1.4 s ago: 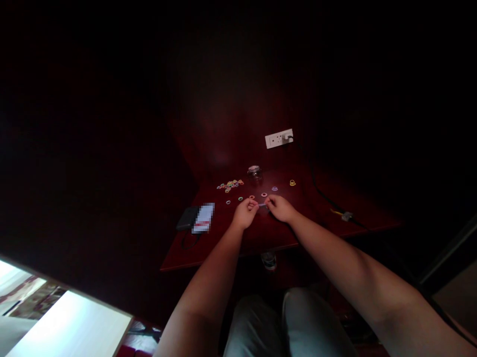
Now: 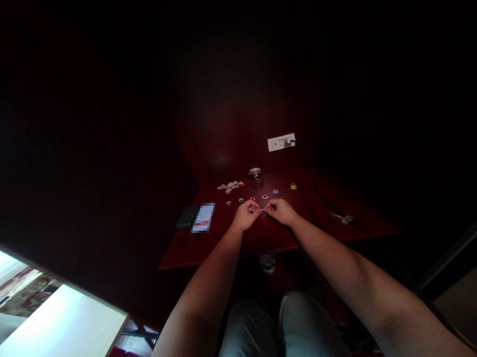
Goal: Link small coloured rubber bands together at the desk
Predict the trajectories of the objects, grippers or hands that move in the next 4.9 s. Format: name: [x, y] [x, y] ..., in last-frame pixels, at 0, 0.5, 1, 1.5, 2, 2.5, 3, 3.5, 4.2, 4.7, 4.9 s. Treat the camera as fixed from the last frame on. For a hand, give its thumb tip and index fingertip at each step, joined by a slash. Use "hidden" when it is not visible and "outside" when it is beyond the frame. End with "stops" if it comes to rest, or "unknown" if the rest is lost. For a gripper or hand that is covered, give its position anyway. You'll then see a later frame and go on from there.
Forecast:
right hand: [265, 210]/[265, 211] [265, 210]/[266, 211] [264, 209]/[265, 211] [266, 208]/[266, 209] [265, 208]/[267, 209] [266, 206]/[268, 208] [268, 207]/[268, 207] [266, 205]/[269, 208] stops

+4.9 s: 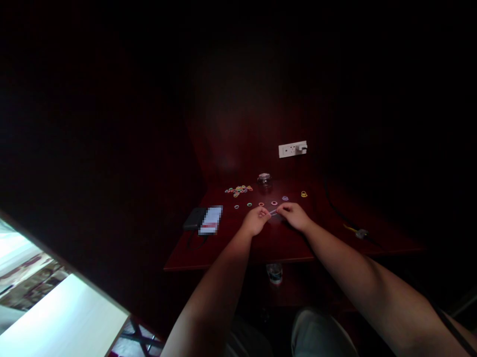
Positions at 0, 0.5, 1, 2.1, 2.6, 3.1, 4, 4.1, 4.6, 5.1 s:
purple rubber band: [273, 212] [272, 213] [274, 213] [286, 196] stops
yellow rubber band: hidden hidden hidden hidden hidden hidden hidden hidden [232, 192] [251, 189]
left hand: [271, 215]/[269, 216] [271, 216]/[269, 216] [273, 217]/[270, 217] [272, 213]/[269, 214] [272, 214]/[269, 215] [272, 215]/[269, 216] [238, 193]/[237, 194] [238, 194]/[235, 195] [236, 192]/[233, 195] [250, 189]/[250, 191]
right hand: [277, 209]/[277, 214] [275, 211]/[276, 215] [275, 212]/[275, 215] [287, 193]/[288, 196] [297, 181]/[291, 185] [288, 153]/[288, 159] [266, 217]/[272, 221] [266, 217]/[272, 221] [266, 218]/[271, 221] [269, 213]/[274, 215]

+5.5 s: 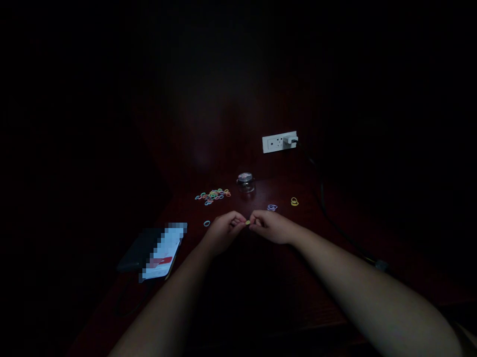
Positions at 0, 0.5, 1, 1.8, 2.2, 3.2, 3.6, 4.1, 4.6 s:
yellow rubber band: [247, 222] [249, 229] [248, 231] [248, 235] stops
left hand: [246, 224]/[247, 223] [247, 230]/[249, 230] [248, 234]/[250, 232] [248, 236]/[247, 237] [247, 237]/[246, 238] [250, 239]/[248, 235] [249, 239]/[249, 234] [249, 241]/[248, 239] [250, 243]/[246, 239]
right hand: [250, 227]/[252, 227] [249, 230]/[255, 236] [249, 231]/[254, 236] [250, 234]/[253, 238] [252, 235]/[255, 241] [250, 236]/[254, 237] [250, 235]/[257, 239] [251, 236]/[255, 239] [253, 239]/[253, 238]

